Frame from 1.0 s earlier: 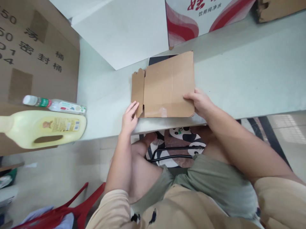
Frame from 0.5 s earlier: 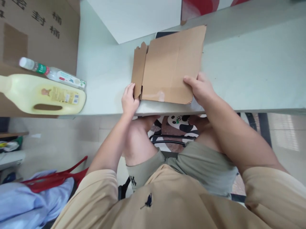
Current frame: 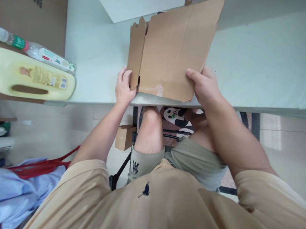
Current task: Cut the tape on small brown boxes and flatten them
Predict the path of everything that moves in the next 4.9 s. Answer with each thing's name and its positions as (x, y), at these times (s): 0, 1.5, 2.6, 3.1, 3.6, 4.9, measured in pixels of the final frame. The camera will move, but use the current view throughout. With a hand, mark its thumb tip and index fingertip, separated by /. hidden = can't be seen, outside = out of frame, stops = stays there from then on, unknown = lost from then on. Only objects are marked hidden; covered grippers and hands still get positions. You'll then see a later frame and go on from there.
flattened small brown cardboard box: (170, 54) (223, 34) outside outside outside outside
left hand: (139, 85)/(132, 72) (157, 60)/(154, 58) (172, 83)/(172, 74) (173, 84)/(172, 74) (173, 84)/(171, 75) (171, 82)/(170, 74)
right hand: (183, 68)/(182, 66) (259, 55)/(248, 59) outside outside outside (304, 9)/outside

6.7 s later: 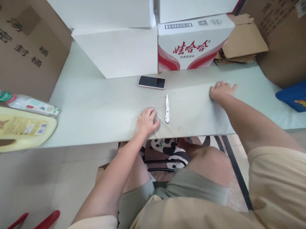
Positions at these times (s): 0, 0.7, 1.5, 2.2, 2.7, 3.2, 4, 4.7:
white utility knife: (167, 109) (167, 109) (167, 109) (167, 109) (167, 109) (167, 109) (166, 111) (142, 109)
left hand: (158, 120)/(157, 113) (159, 120)/(158, 113) (127, 106)/(137, 105) (115, 102)/(113, 110) (110, 102)/(111, 113) (106, 102)/(108, 114) (109, 104)/(108, 113) (132, 106)/(130, 111)
right hand: (212, 86)/(219, 84) (209, 107)/(215, 102) (208, 106)/(215, 101) (207, 107)/(212, 103) (210, 108)/(214, 104) (211, 110)/(213, 105) (167, 114)/(173, 118) (144, 114)/(150, 118)

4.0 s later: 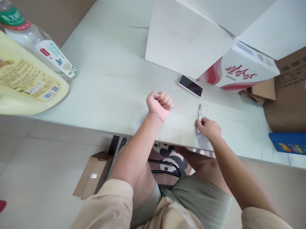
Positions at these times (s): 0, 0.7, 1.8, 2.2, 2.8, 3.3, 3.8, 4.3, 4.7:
white utility knife: (199, 118) (193, 111) (180, 102) (180, 101) (179, 104) stops
left hand: (159, 91)/(156, 102) (186, 104)/(183, 109) (182, 106)/(182, 109) (182, 105)/(182, 107) (180, 107)/(181, 108) stops
right hand: (198, 121)/(200, 127) (190, 116)/(194, 122) (189, 121)/(194, 130) (189, 120)/(194, 129) (202, 117)/(201, 128) (211, 115)/(206, 126) (209, 115)/(204, 126) (208, 115)/(205, 126) (210, 114)/(207, 126)

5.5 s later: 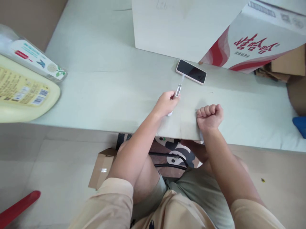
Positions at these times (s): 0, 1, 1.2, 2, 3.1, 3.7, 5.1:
white utility knife: (177, 94) (171, 85) (172, 84) (173, 87) (175, 90) stops
left hand: (178, 98)/(180, 99) (171, 89)/(175, 93) (171, 90)/(175, 93) (169, 92)/(176, 91) (175, 95)/(177, 92) stops
right hand: (216, 103)/(212, 116) (190, 107)/(195, 120) stops

